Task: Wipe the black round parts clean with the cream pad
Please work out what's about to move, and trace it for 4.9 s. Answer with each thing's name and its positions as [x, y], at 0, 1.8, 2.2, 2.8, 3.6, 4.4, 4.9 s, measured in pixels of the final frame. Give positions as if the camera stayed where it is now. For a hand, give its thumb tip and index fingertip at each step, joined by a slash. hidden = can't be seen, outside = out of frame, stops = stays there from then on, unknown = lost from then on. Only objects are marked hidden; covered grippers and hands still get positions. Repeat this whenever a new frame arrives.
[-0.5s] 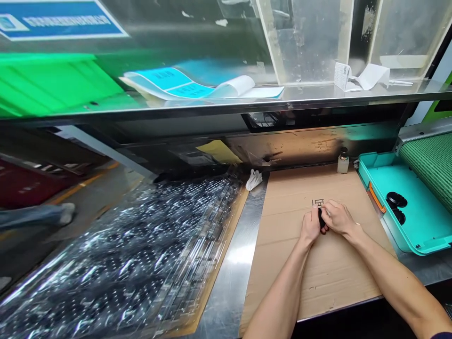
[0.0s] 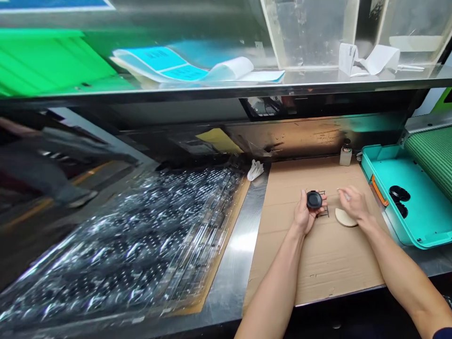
black round part: [314, 200] [298, 181] stops
black round part: hidden outside [409, 165] [321, 199] [319, 200] [313, 197] [325, 204]
cream pad: [345, 218] [345, 218] [345, 218] [329, 191] [326, 202] [323, 210] [342, 230]
small white cloth: hidden hidden hidden [356, 201] [356, 201] [356, 201] [344, 189]
left hand: [308, 189]/[321, 193] outside [423, 160]/[410, 154] [316, 193]/[322, 189] [317, 192]/[326, 190] [304, 191]/[312, 186] [320, 194]/[331, 196]

